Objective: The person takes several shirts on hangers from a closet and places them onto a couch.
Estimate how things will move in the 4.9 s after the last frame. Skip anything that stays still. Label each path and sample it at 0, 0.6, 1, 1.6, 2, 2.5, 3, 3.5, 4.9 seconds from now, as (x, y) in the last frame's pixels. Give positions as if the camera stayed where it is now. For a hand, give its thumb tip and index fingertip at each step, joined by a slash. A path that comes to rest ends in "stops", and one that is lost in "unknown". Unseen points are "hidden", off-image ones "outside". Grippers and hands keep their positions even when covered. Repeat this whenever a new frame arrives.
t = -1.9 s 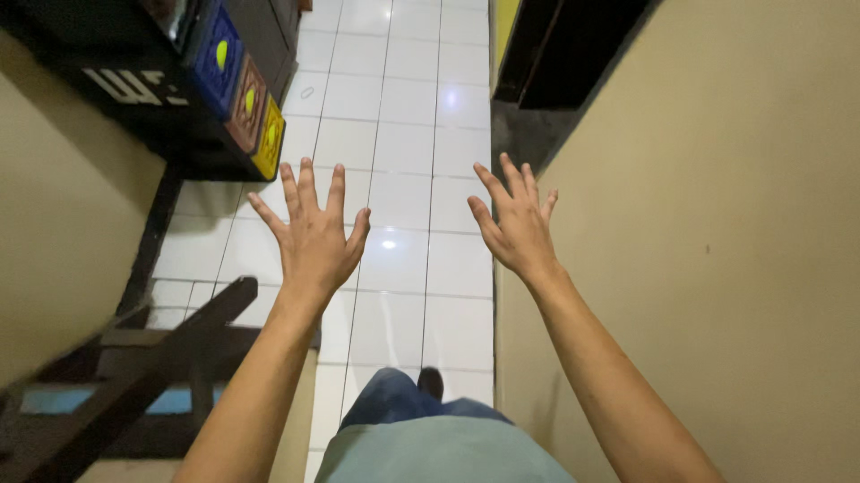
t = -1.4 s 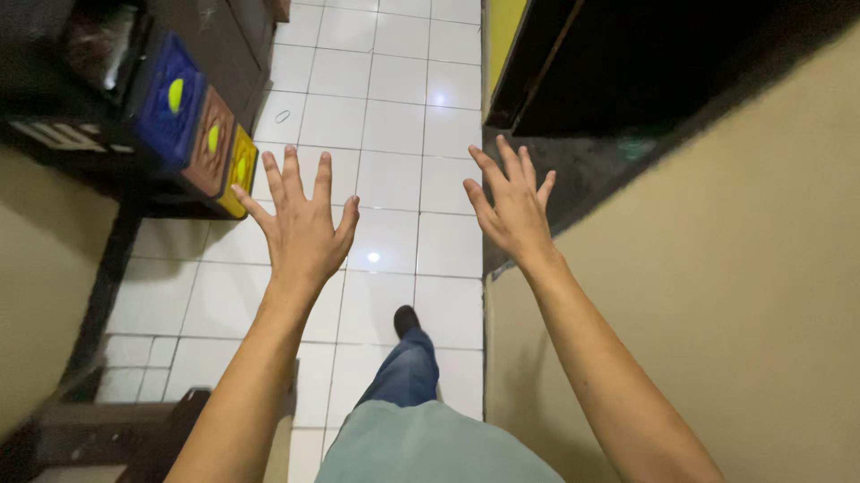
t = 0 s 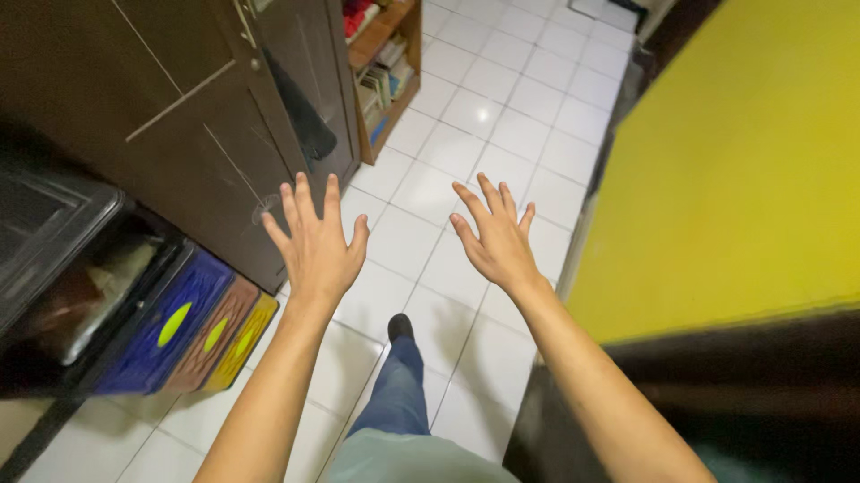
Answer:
dark brown wooden wardrobe door: (168, 107) (168, 107) (168, 107) (123, 112) (116, 154) (47, 241) outside stops
white collared shirt on a wire hanger: hidden hidden hidden hidden (150, 164) (150, 164) (150, 164) (142, 147) (279, 250)
left hand: (363, 221)/(329, 178) (294, 48)/(243, 21) (267, 10)/(220, 1) (339, 49)/(295, 35) (364, 101)/(311, 98) (311, 120)/(253, 124) (184, 72)/(117, 68) (126, 52)/(62, 43) (241, 156)/(221, 149)
right hand: (454, 221)/(456, 187) (320, 45)/(309, 9) (274, 13)/outside (317, 79)/(282, 64) (369, 153)/(332, 154) (298, 92)/(254, 56) (171, 42)/outside (115, 38)/(101, 16) (301, 158)/(291, 164)

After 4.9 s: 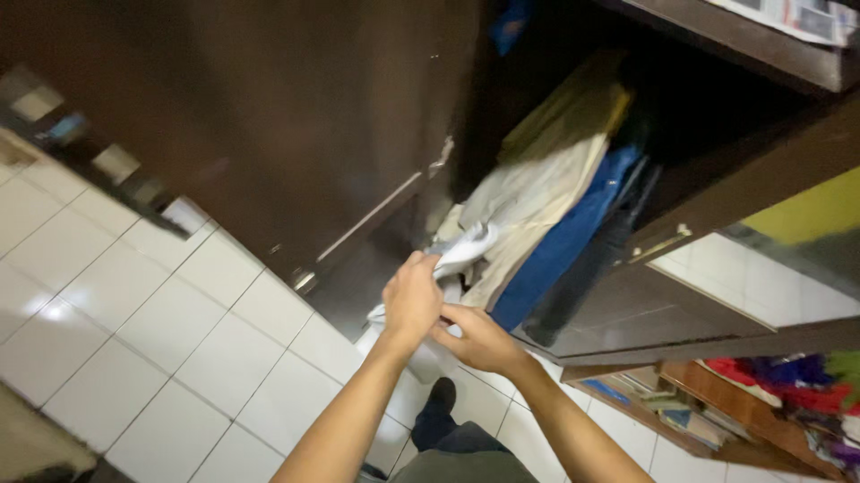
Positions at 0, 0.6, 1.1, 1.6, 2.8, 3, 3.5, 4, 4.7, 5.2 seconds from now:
dark brown wooden wardrobe door: (302, 141) (302, 141) (361, 198) (474, 235) (454, 240) (454, 240) hidden hidden hidden hidden
white collared shirt on a wire hanger: (430, 295) (299, 399) (239, 379) (338, 332) (279, 326) (242, 316) (126, 309) (15, 263) outside outside
left hand: (429, 274)/(439, 256) (161, 477)/(180, 442) (124, 467)/(132, 424) (249, 398)/(259, 365) (124, 321)/(81, 302) (76, 295)/(46, 287) outside outside outside outside
right hand: (433, 333)/(431, 321) (208, 402)/(193, 356) (238, 322)/(268, 254) (373, 354)/(401, 301) (187, 302)/(189, 297) (79, 292)/(76, 286) outside outside outside outside

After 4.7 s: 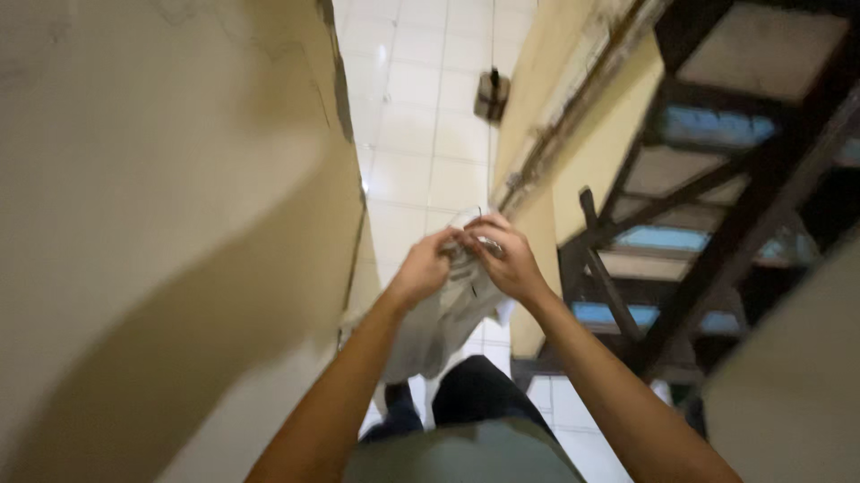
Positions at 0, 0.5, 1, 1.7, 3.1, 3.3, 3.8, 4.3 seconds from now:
white collared shirt on a wire hanger: (446, 309) (439, 191) (443, 88) (422, 8) outside outside outside outside
left hand: (447, 260)/(471, 241) (446, 103)/(450, 85) outside outside outside outside outside outside
right hand: (467, 246)/(465, 241) (457, 75)/(453, 75) outside outside outside outside outside outside

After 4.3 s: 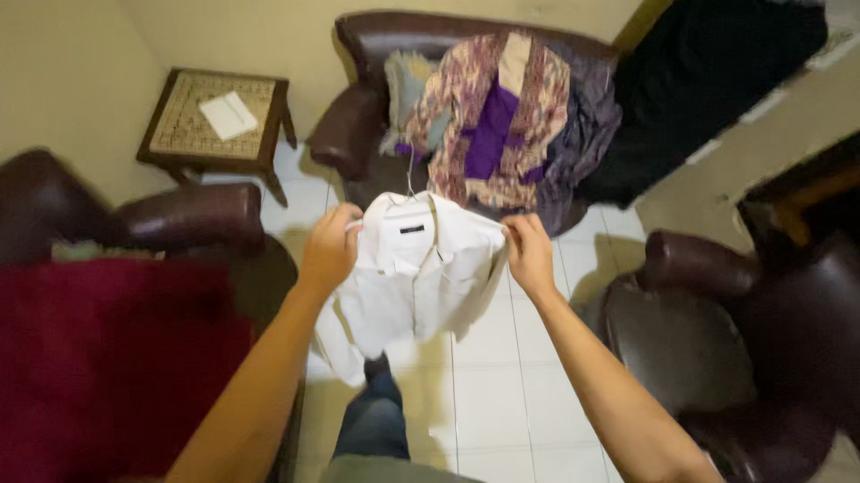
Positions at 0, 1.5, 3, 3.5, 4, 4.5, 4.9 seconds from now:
white collared shirt on a wire hanger: (410, 282) (394, 69) (395, 102) (395, 102) (395, 102) (395, 102) hidden
left hand: (359, 226)/(358, 216) outside (364, 45)/(354, 19) (316, 35)/(290, 2) (187, 134)/(120, 111) (114, 412)/outside outside
right hand: (510, 237)/(509, 232) (458, 33)/(458, 31) (432, 25)/(436, 11) (370, 6)/outside (235, 68)/(207, 39) (122, 279)/(55, 269) outside

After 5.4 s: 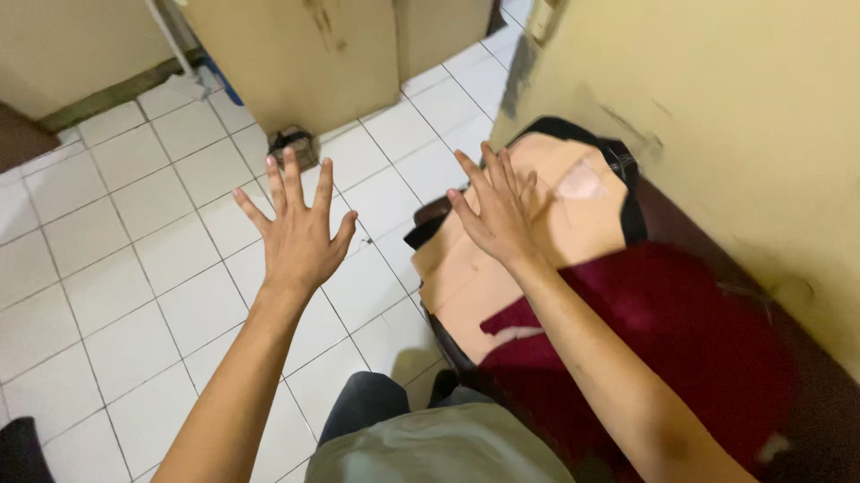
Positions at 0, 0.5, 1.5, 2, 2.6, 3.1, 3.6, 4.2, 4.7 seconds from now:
left hand: (355, 216)/(326, 160) (282, 110)/(252, 62) outside outside outside outside outside outside outside
right hand: (451, 192)/(458, 151) (371, 88)/(377, 56) outside outside outside outside outside outside outside

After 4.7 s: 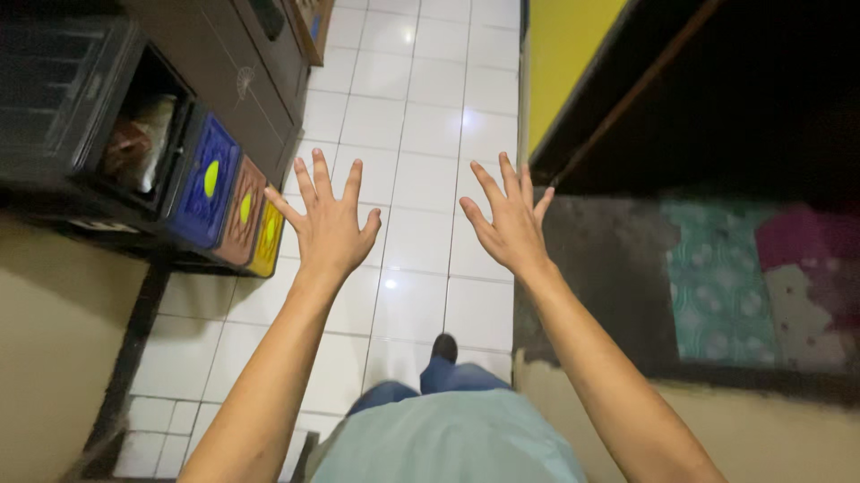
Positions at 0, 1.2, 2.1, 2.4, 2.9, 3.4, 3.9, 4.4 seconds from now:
dark brown wooden wardrobe door: (215, 60) (215, 60) (215, 60) outside outside outside outside outside
left hand: (376, 218)/(356, 164) outside outside outside outside outside outside outside
right hand: (464, 202)/(475, 165) outside outside outside outside outside outside outside

